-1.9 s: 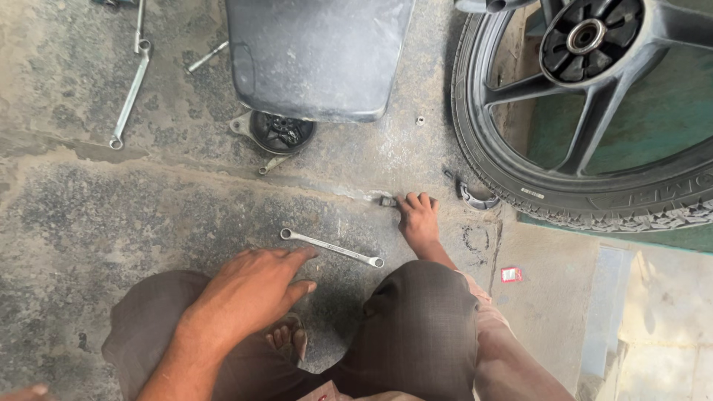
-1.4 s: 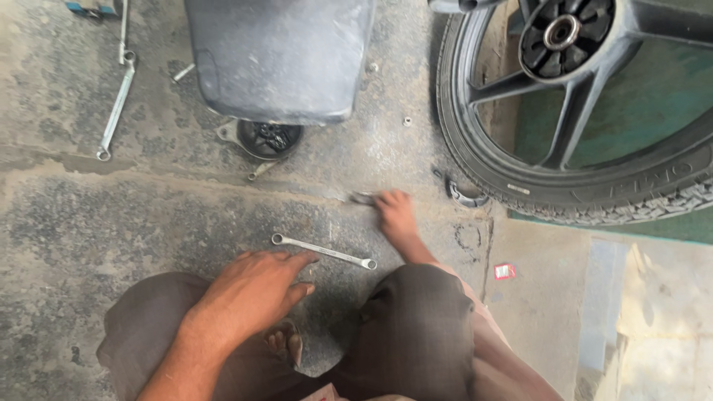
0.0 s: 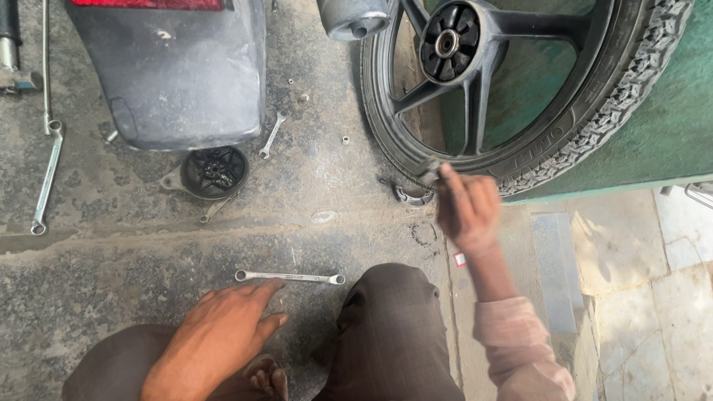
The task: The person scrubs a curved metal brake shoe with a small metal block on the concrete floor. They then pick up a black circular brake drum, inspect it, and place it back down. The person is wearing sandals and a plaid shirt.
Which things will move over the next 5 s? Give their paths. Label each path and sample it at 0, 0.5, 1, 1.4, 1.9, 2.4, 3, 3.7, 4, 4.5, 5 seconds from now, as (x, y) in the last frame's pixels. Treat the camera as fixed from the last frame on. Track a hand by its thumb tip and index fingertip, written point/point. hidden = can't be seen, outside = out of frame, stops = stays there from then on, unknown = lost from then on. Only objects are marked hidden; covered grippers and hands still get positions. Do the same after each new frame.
curved metal brake shoe: (437, 178) (665, 100) (334, 197) (311, 169) (322, 141) (319, 162) (312, 141) (369, 192) (294, 215) (304, 202) (339, 201)
left hand: (281, 318)/(275, 283) (282, 314)/(277, 277) (285, 322)/(280, 285) (278, 329)/(275, 294) (276, 320)/(270, 285) (279, 317)/(275, 284) (277, 321)/(272, 287) (279, 323)/(274, 284) (284, 326)/(278, 289) (277, 328)/(273, 289) (284, 332)/(281, 292)
right hand: (445, 180)/(448, 165) (646, 162)/(672, 138) (343, 209)/(338, 191) (322, 183)/(319, 165) (328, 158)/(329, 139) (324, 185)/(327, 168) (321, 162)/(322, 149) (379, 208)/(375, 199) (310, 219)/(302, 213) (320, 209)/(311, 203) (356, 210)/(357, 207)

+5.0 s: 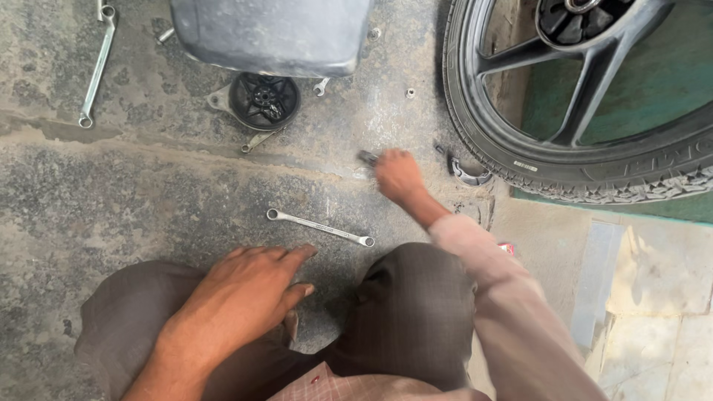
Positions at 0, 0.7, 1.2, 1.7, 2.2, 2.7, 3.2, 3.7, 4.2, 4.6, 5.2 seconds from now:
curved metal brake shoe: (373, 160) (341, 156) (335, 143) (390, 118) (382, 155) (378, 165) (382, 159) (372, 136) (361, 161) (372, 173) (368, 157)
left hand: (303, 293)/(305, 248) (308, 290)/(309, 249) (302, 288)/(305, 242) (295, 296)/(296, 250) (311, 279)/(329, 204) (312, 226)/(362, 189) (312, 261)/(346, 202) (191, 228)/(195, 178) (336, 144)/(347, 137) (329, 185)/(333, 176) (279, 200)/(278, 197)
right hand: (389, 175)/(390, 171) (356, 166)/(354, 162) (353, 166)/(348, 145) (398, 128)/(387, 123) (377, 186)/(364, 182) (368, 195)/(358, 190) (379, 189)/(367, 184) (370, 153)/(355, 137) (363, 174)/(348, 161) (380, 168)/(367, 162) (373, 167)/(373, 159)

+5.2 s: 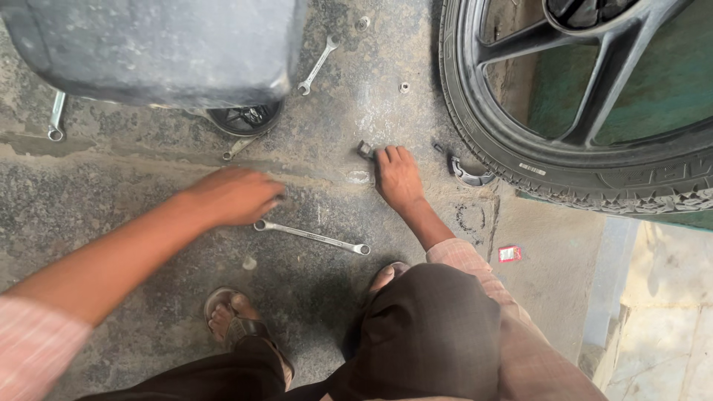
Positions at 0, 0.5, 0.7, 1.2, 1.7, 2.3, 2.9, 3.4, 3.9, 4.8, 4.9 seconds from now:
curved metal brake shoe: (373, 153) (417, 177) (339, 156) (350, 150) (403, 165) (350, 152) (401, 163) (429, 177) (369, 149) (444, 169) (426, 160)
left hand: (275, 204)/(275, 199) (270, 218)/(282, 212) (274, 202)/(284, 199) (263, 207)/(273, 203) (256, 214)/(267, 202) (253, 210)/(264, 200) (247, 213)/(258, 208) (257, 202)/(269, 197) (259, 203)/(268, 197) (253, 200)/(261, 196) (254, 200)/(261, 196)
right hand: (378, 164)/(378, 156) (420, 187)/(416, 172) (358, 165)/(353, 159) (362, 157)/(359, 149) (405, 171)/(395, 160) (363, 152)/(359, 150) (419, 181)/(405, 156) (439, 186)/(439, 186) (383, 167)/(381, 167) (454, 184)/(452, 185) (443, 176)/(440, 168)

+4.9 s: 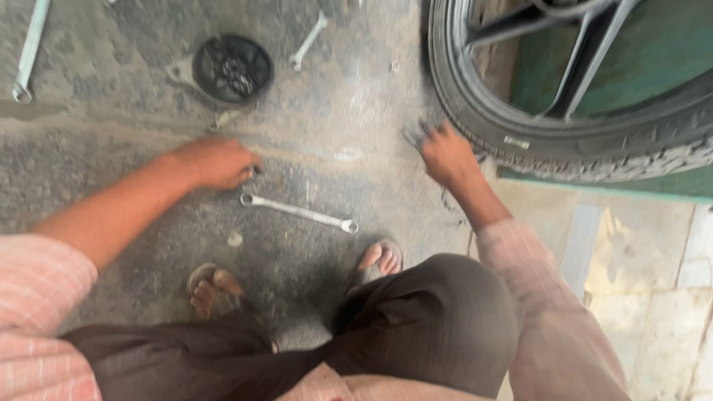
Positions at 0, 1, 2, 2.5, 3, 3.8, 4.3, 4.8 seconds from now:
curved metal brake shoe: (418, 139) (341, 126) (411, 118) (335, 125) (406, 152) (387, 129) (437, 153) (428, 167)
right hand: (434, 154)/(431, 147) (358, 126)/(347, 121) (425, 141)/(404, 125) (356, 125)/(335, 105) (421, 151)/(403, 147) (392, 139)/(400, 140) (454, 166)/(432, 157) (438, 171)/(436, 173)

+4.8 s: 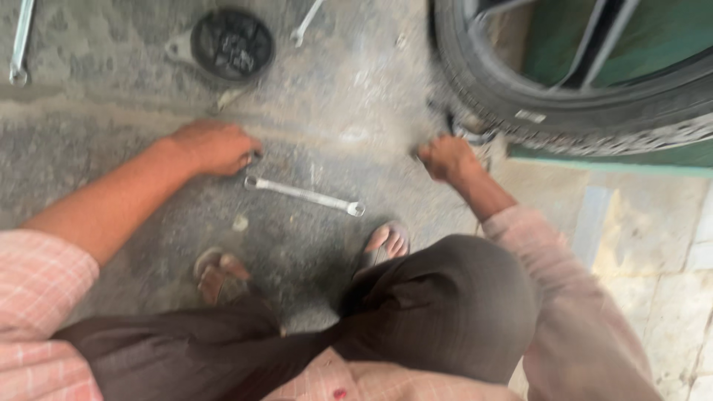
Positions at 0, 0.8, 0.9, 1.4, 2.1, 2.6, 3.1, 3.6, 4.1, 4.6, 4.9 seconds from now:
curved metal brake shoe: (423, 155) (427, 105) (412, 96) (338, 130) (278, 139) (333, 129) (287, 97) (340, 76) (386, 113) (361, 97) (417, 132)
left hand: (248, 159)/(258, 154) (237, 167)/(246, 165) (238, 167)/(247, 164) (234, 169)/(246, 165) (216, 169)/(224, 163) (194, 194)/(194, 185) (190, 192)/(190, 188) (198, 183)/(199, 177) (203, 178)/(205, 173) (208, 177)/(211, 173) (204, 173)/(207, 166)
right hand: (433, 158)/(432, 160) (433, 126)/(418, 108) (406, 115)/(401, 100) (349, 140)/(346, 130) (299, 146)/(284, 130) (350, 145)/(338, 135) (313, 108)/(294, 92) (359, 92)/(347, 76) (403, 133)/(395, 110) (387, 129)/(364, 96) (438, 144)/(414, 116)

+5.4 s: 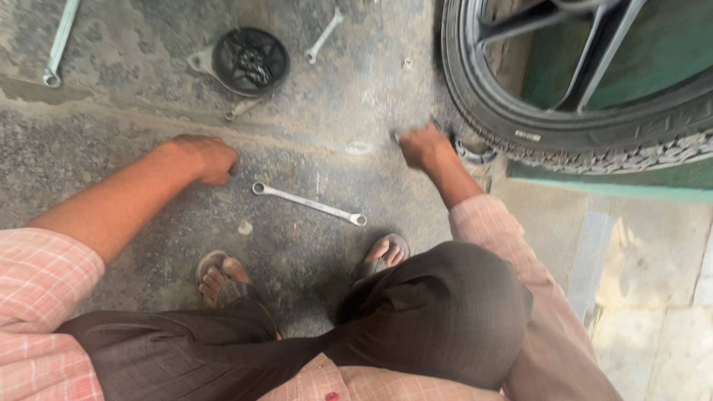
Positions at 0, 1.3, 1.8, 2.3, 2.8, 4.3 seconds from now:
curved metal brake shoe: (402, 139) (435, 123) (430, 124) (425, 139) (412, 137) (395, 138)
left hand: (222, 175)/(231, 172) (228, 165)/(239, 162) (236, 167)/(249, 165) (237, 170)/(250, 166) (241, 169)/(252, 165) (214, 165)/(219, 155)
right hand: (413, 144)/(409, 144) (447, 156)/(437, 134) (440, 164)/(420, 128) (431, 168)/(410, 126) (413, 172)/(401, 134) (400, 163)/(407, 135)

